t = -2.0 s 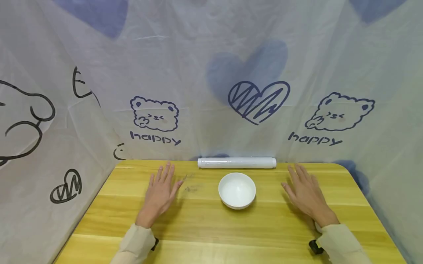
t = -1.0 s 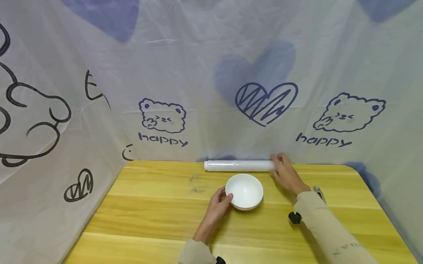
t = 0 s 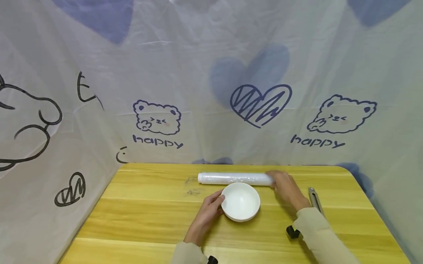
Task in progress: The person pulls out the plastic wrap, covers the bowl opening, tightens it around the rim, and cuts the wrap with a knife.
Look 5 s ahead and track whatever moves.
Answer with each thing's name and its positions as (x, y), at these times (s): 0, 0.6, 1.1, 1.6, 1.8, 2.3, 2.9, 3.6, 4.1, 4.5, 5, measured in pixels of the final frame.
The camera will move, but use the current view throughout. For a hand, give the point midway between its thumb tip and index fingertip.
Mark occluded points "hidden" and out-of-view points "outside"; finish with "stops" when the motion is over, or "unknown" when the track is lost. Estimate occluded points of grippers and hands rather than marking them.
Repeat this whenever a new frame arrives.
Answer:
left hand: (223, 189) (217, 178) (228, 181) (226, 180) (226, 181) (225, 176) (225, 173) (216, 169) (214, 161) (213, 156) (214, 149)
right hand: (265, 176) (265, 179) (258, 181) (261, 181) (261, 182) (263, 179) (264, 173) (261, 169) (261, 161) (262, 156) (264, 150)

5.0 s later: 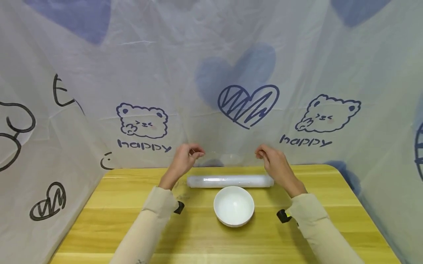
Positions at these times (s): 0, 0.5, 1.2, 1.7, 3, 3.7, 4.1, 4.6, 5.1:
roll of plastic wrap: (230, 181) (230, 180) (230, 186) stops
left hand: (203, 152) (202, 146) (200, 141) (200, 135) (196, 200) (199, 236) (202, 240) (206, 236) (208, 223)
right hand: (254, 151) (254, 146) (256, 140) (258, 135) (266, 201) (263, 240) (262, 244) (258, 243) (255, 231)

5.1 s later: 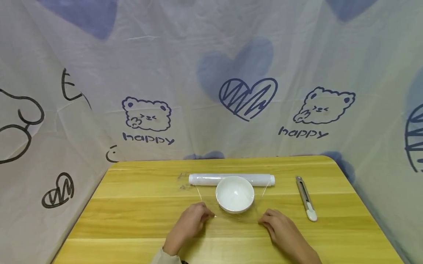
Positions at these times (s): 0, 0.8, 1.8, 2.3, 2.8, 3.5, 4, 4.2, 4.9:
white bowl: (235, 194) (235, 194) (234, 193) (234, 193) (234, 194) (234, 193) (233, 190) (231, 190) (226, 190)
roll of plastic wrap: (232, 179) (232, 178) (232, 178) (232, 178) (232, 178) (232, 178) (237, 177) (240, 178) (248, 191)
left hand: (210, 212) (214, 194) (214, 186) (212, 187) (209, 190) (218, 193) (224, 195) (224, 195) (216, 188)
right hand: (255, 218) (249, 196) (248, 189) (247, 190) (262, 176) (249, 170) (254, 176) (256, 180) (252, 197)

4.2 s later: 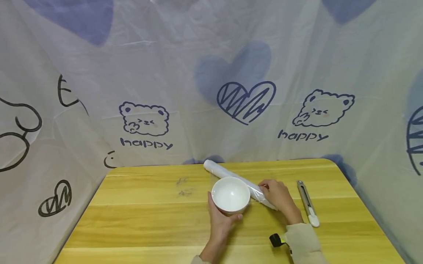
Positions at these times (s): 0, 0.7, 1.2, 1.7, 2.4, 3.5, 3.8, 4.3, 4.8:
white bowl: (231, 195) (226, 195) (223, 192) (224, 192) (223, 191) (221, 191) stops
roll of plastic wrap: (240, 183) (247, 195) (245, 196) (246, 197) (248, 196) (254, 191) (257, 191) (260, 195) (261, 195)
left hand: (223, 200) (215, 193) (213, 190) (216, 191) (215, 191) stops
right hand: (256, 184) (251, 202) (248, 196) (245, 190) (245, 188) (250, 180) (254, 180) (254, 183) (257, 187)

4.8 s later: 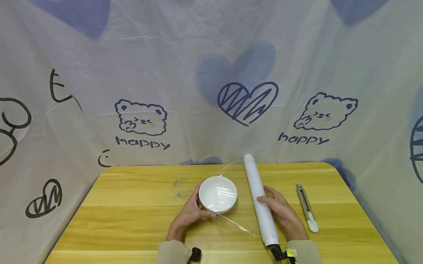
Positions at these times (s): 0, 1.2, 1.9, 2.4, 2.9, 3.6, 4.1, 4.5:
gray and white utility knife: (307, 208) (307, 208) (306, 207) (311, 196) (302, 198) (302, 197) (297, 195) (287, 188)
left hand: (210, 194) (208, 193) (208, 193) (208, 192) (208, 192) (209, 192) (207, 192) (200, 180)
right hand: (255, 190) (258, 189) (300, 198) (302, 190) (294, 193) (294, 193) (290, 188) (279, 182)

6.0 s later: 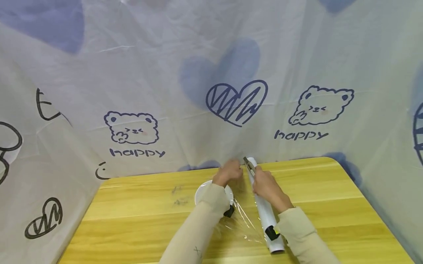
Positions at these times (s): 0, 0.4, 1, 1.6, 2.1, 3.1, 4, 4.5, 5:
gray and white utility knife: (254, 175) (254, 173) (251, 172) (248, 168) (249, 170) (251, 182) (255, 198) (255, 207) (259, 221)
right hand: (251, 176) (251, 175) (249, 171) (246, 169) (248, 171) (250, 184) (255, 198) (256, 207) (259, 223)

